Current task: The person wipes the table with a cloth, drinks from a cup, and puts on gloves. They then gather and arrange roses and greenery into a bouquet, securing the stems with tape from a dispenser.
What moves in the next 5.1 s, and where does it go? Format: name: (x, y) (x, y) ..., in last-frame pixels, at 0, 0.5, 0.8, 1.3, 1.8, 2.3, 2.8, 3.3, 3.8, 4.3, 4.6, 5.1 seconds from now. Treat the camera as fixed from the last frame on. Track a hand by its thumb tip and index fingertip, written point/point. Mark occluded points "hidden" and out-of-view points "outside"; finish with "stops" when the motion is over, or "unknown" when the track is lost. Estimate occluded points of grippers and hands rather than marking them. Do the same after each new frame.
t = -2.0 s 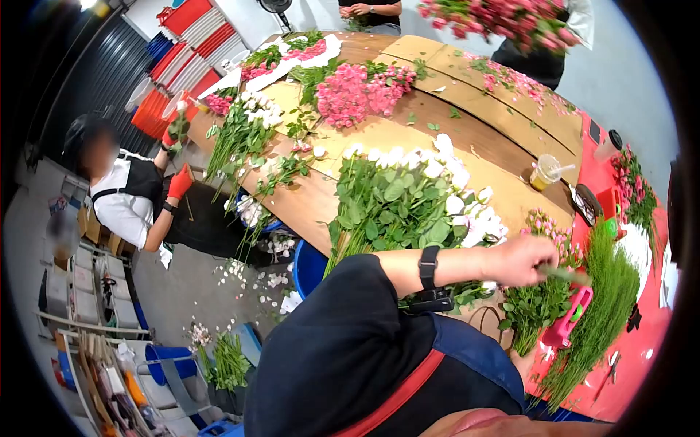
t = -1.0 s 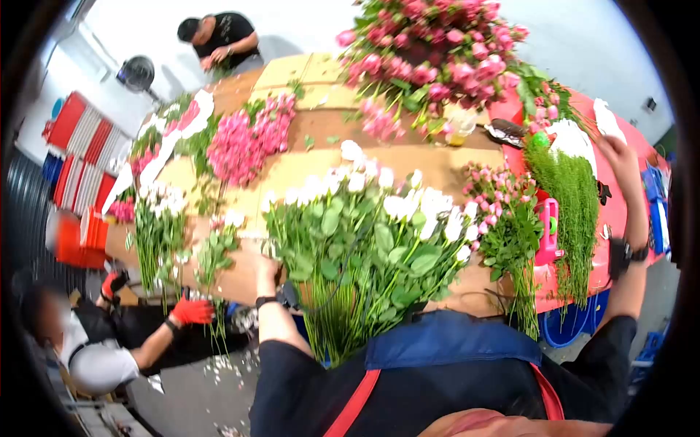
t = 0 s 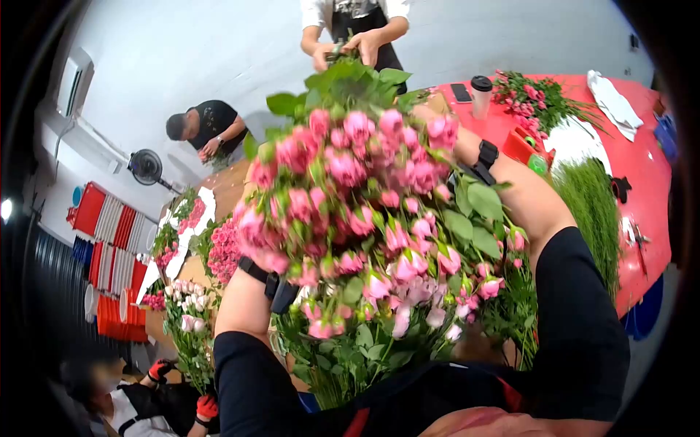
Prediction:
pale green-handled scissors: hidden hidden hidden hidden hidden (272, 375) (278, 347) (269, 354) (303, 246) (365, 239) hidden hidden
large bunch of pink roses: (366, 191) (420, 324) (493, 327) (515, 314) (516, 306) (509, 301) stops
left hand: (278, 194)/(286, 188) (336, 358)/(364, 329) (483, 359)/(511, 351) (540, 304)/(554, 313) (483, 361)/(502, 342) (286, 383)/(289, 385) (282, 365)/(282, 364) (268, 357)/(268, 361) (284, 254)/(287, 260) (353, 223)/(344, 214) (439, 212)/(431, 183) (451, 205)/(440, 177)
right hand: (402, 117)/(386, 110) (491, 312)/(491, 279) (520, 351)/(530, 332) (494, 346)/(489, 340) (541, 356)/(557, 338) (547, 342)/(554, 328) (554, 342)/(568, 328) (556, 340)/(568, 332) (549, 355)/(556, 345) (544, 359)/(555, 349) stops

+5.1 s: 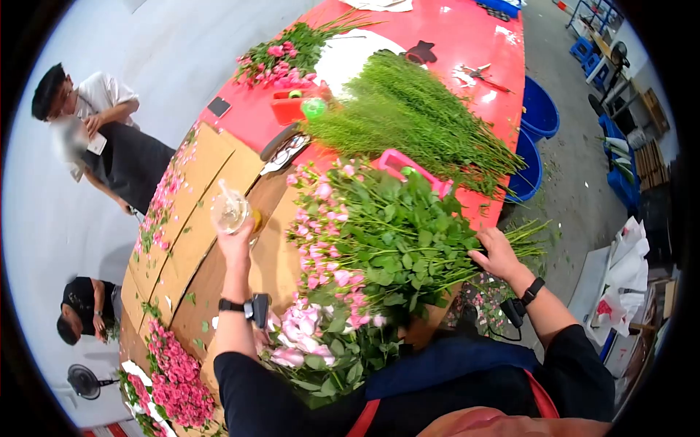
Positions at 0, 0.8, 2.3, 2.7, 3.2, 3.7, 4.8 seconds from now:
clear plastic drink cup with straw: (233, 214) (639, 291) (655, 153) (666, 189) (668, 224) (672, 193) (645, 101)
left hand: (253, 222)/(227, 207) (636, 310)/(650, 262) (652, 165)/(652, 130) (661, 201)/(666, 172) (662, 235)/(667, 214) (665, 203)/(671, 175) (644, 112)/(637, 86)
right hand: (471, 254)/(478, 237) (604, 288)/(610, 276) (601, 211)/(600, 204) (595, 199)/(592, 190) (595, 197)/(590, 187) (603, 200)/(599, 191) (637, 118)/(635, 96)

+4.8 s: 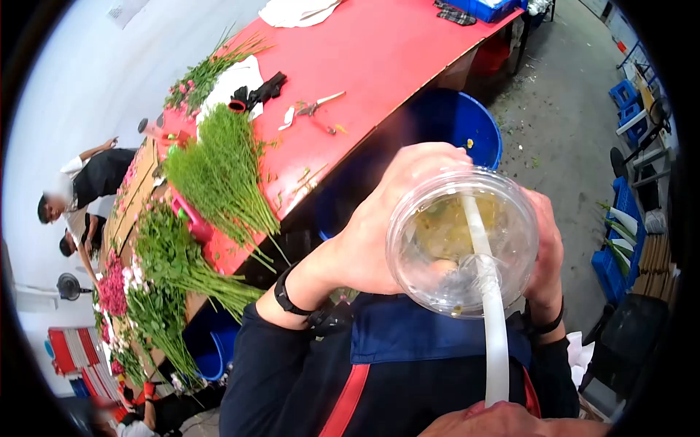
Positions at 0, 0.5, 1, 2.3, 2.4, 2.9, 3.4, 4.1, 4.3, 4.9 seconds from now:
clear plastic drink cup with straw: (463, 240) (479, 104) (603, 136) outside outside outside outside outside outside hidden
left hand: (456, 273)/(469, 166) (472, 143)/(483, 67) (596, 164)/(603, 111) (472, 83)/(459, 86) (470, 111)/(460, 116) (535, 168)/(532, 179) (542, 176)/(536, 183) (570, 271)/(565, 282) (579, 302)/(568, 315) (424, 409)/(421, 411)
right hand: (489, 255)/(513, 193) (474, 134)/(493, 72) (593, 150)/(606, 121) outside outside outside outside (537, 165)/(521, 171) (534, 197)/(512, 205) (319, 288)/(318, 284)

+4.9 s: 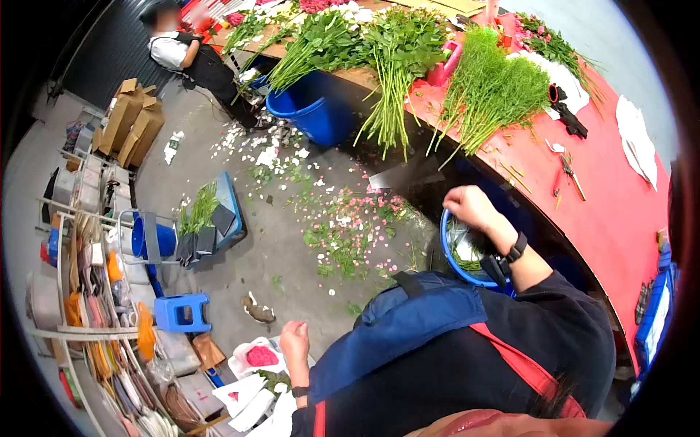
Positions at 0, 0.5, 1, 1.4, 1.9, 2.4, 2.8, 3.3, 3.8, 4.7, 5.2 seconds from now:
sprigs of feathery greenery: hidden hidden hidden hidden hidden hidden hidden (464, 46) (475, 69) (441, 36) (451, 47)
left hand: (302, 326)/(299, 323) (255, 184)/(254, 186) (310, 86)/(311, 85) (322, 68)/(320, 65) (303, 42)/(301, 45) (310, 38)/(311, 34) (359, 58)/(366, 60) (371, 59)/(372, 66) (397, 61)/(400, 68) (433, 36)/(442, 40) (436, 51)/(442, 55)
right hand: (448, 206)/(448, 204) (363, 102)/(367, 99) (371, 112)/(374, 114) (372, 105)/(373, 106) (365, 90)/(367, 90) (393, 72)/(397, 74) (388, 57)/(390, 57) (440, 83)/(443, 91) (462, 108)/(457, 112) (496, 133)/(497, 136) (470, 91)/(472, 93)

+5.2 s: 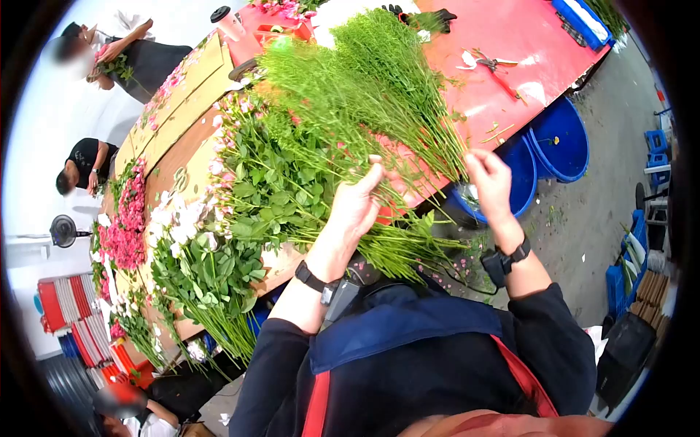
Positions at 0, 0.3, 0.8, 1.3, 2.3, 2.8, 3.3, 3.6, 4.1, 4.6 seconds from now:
sprigs of feathery greenery: (328, 120) (341, 121) (314, 153) (356, 101) (359, 107) stops
black glove with red-lined cuff: (421, 21) (421, 21) (421, 21) (421, 21) (423, 73) (360, 388) (309, 408) (302, 376) (264, 332) hidden
left hand: (375, 166)/(380, 158) (387, 164)/(388, 151) (357, 198)/(359, 177) (356, 226)/(360, 209) (476, 172)/(485, 145) (348, 387)/(346, 384) (297, 405)/(301, 391) (279, 378)/(284, 362) (257, 323)/(259, 305) (209, 341)/(212, 310)
right hand: (468, 157)/(464, 153) (424, 210)/(422, 203) (421, 258)/(418, 254) (434, 180)/(444, 179) (437, 52)/(432, 52) (350, 395)/(354, 396) (334, 429)/(329, 422) (328, 409)/(316, 397) (284, 384)/(287, 373) (260, 291)/(263, 286)

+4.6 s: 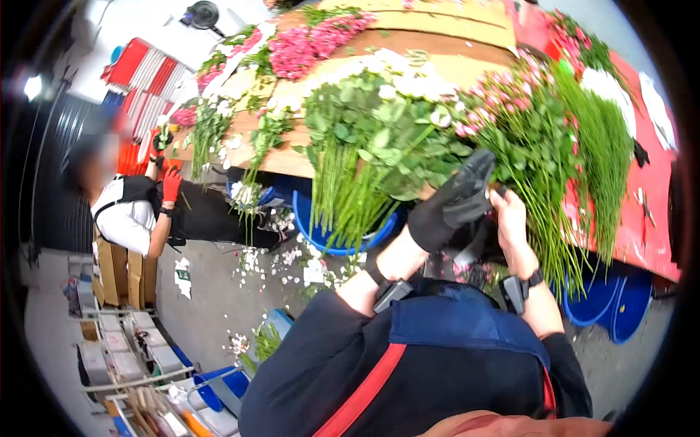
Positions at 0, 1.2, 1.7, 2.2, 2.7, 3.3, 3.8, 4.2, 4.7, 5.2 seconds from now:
single pink spray rose stem: hidden hidden hidden hidden hidden hidden (544, 165) (502, 177) (495, 186) (544, 167)
left hand: (462, 180)/(480, 162) (431, 159)/(440, 150) (455, 199)/(463, 189) (456, 145)/(463, 139) (464, 139)/(476, 138) (503, 199)/(501, 203) (550, 203)/(553, 203) (519, 199)/(527, 191) (512, 196)/(514, 186) (551, 171)/(538, 181)
right hand: (491, 191)/(490, 191) (396, 220)/(401, 200) (435, 191)/(441, 194) (421, 214)/(429, 201) (435, 210)/(437, 215) (538, 207)/(539, 208) (570, 227)/(574, 230) (530, 262)/(533, 263) (608, 227)/(611, 230) (626, 240)/(625, 244)

